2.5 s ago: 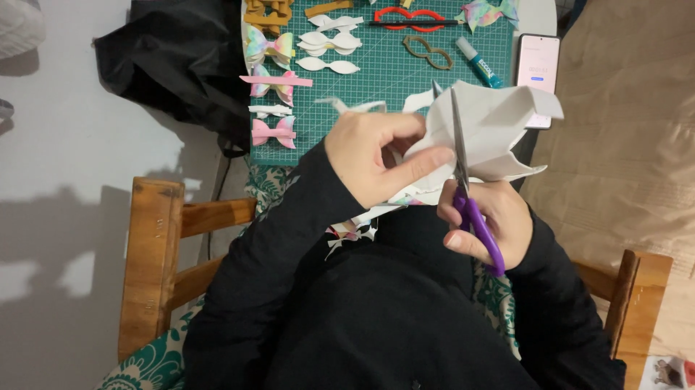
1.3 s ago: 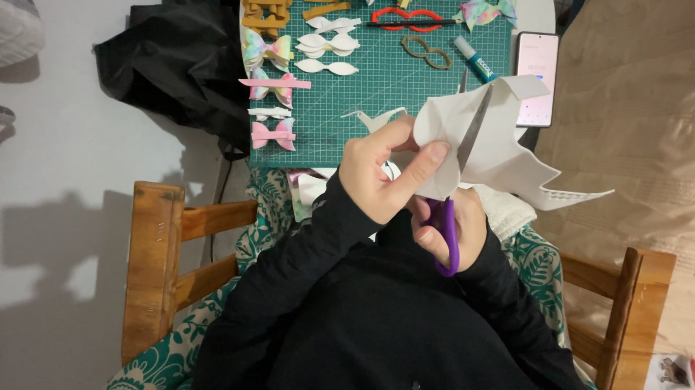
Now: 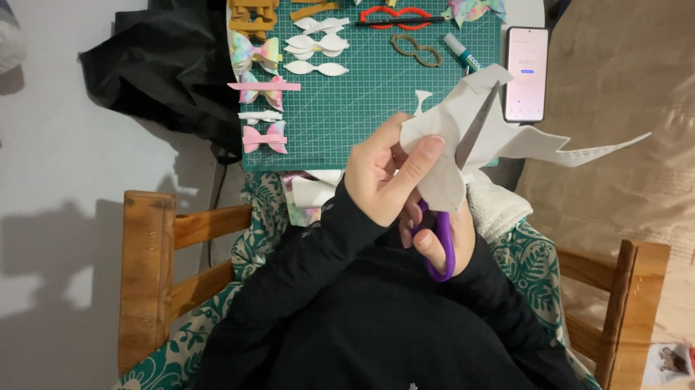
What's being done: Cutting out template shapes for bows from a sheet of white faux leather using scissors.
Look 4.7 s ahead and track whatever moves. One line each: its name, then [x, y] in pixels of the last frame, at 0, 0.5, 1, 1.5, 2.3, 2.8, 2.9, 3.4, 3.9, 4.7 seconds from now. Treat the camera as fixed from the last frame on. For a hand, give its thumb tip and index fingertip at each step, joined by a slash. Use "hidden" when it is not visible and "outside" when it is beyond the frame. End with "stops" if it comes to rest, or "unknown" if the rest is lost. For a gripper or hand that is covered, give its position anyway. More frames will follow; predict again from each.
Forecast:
purple-handled scissors: [451, 186] [450, 183] [451, 192] [447, 192] [452, 195] [457, 196] [458, 196] [460, 195] [461, 195] [438, 172]
white faux leather sheet: [483, 132] [479, 133] [476, 138] [473, 143] [476, 153] [484, 163] [486, 165] [492, 176] [491, 176] [459, 137]
left hand: [432, 144]/[432, 153] [434, 142]/[433, 151] [428, 145]/[425, 157] [430, 146]/[426, 158] [431, 150]/[428, 167] [436, 157]/[405, 181] [436, 153]/[425, 173] [447, 158]/[433, 179] [440, 157]/[428, 179] [424, 141]/[416, 159]
right hand: [418, 236]/[410, 218] [420, 237]/[412, 215] [419, 235]/[426, 231] [423, 244]/[419, 226] [426, 244]/[432, 230] [431, 247]/[436, 231] [434, 248]/[441, 230] [449, 254]/[445, 230] [445, 250]/[448, 231] [411, 199]/[416, 223]

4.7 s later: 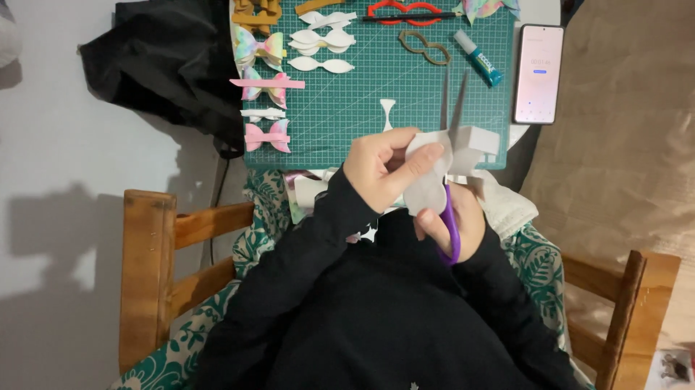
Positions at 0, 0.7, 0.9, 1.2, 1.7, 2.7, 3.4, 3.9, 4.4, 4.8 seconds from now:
purple-handled scissors: [446, 179] [437, 109] [458, 97] [441, 103] [465, 111] [499, 120] [421, 183] [417, 182] [421, 183] [422, 183]
white faux leather sheet: [471, 148] [379, 85] stops
white faux leather bow cutout: hidden [397, 108] [393, 109] [405, 130] [392, 124] [426, 91] [431, 87] [432, 91] stops
left hand: [434, 149]/[424, 166] [403, 86]/[400, 91] [400, 96]/[389, 93] [417, 146]/[406, 119] [401, 129]/[386, 97] [410, 138]/[408, 133] [411, 134]/[411, 130] [409, 142]/[409, 137] stops
right hand: [418, 205]/[422, 229] [420, 116]/[419, 144] [434, 110]/[433, 125] [414, 130]/[420, 121] [425, 142]/[431, 121] [438, 136]/[460, 126] [392, 231]/[397, 205] [390, 227]/[395, 204] [388, 230]/[398, 204] [388, 224]/[402, 207]

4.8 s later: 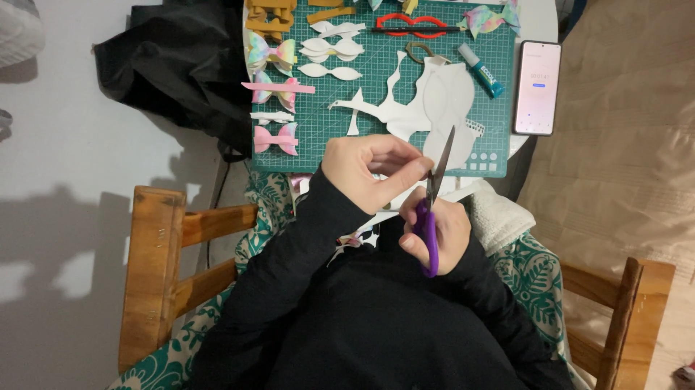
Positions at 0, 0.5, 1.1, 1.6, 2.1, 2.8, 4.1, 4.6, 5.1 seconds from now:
purple-handled scissors: [430, 199] [432, 203] [433, 205] [433, 206] [434, 203] [438, 205] [444, 203] stops
white faux leather bow cutout: [448, 115] [447, 117] [440, 121] [438, 121] [441, 127] [445, 128] [458, 148] [460, 152] [465, 158]
left hand: [425, 164]/[424, 159] [428, 172]/[426, 166] [432, 173]/[431, 169] [432, 172]/[429, 169] [429, 171]/[426, 166] [429, 166]/[430, 161] [430, 175]/[432, 171] [427, 178]/[429, 174] [428, 173]/[436, 173]
right hand: [396, 240]/[409, 222] [398, 245]/[408, 227] [409, 244]/[406, 231] [404, 240]/[409, 233] [409, 243]/[407, 223] [408, 244]/[416, 232] [418, 255]/[425, 232] [427, 256]/[441, 239] [428, 258]/[437, 237]

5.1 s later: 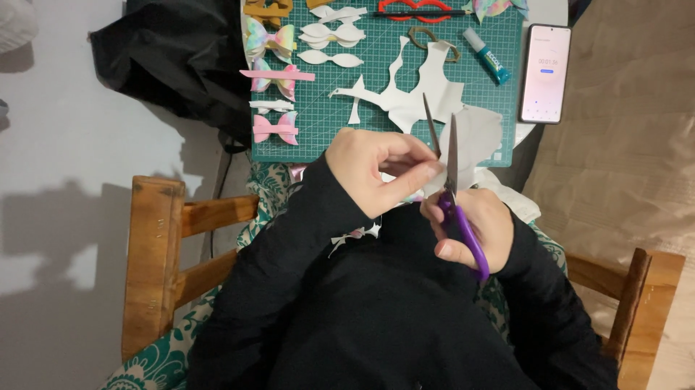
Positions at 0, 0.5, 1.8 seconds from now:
right hand: [430, 251]/[439, 230] [431, 247]/[449, 230] [407, 238]/[418, 225]

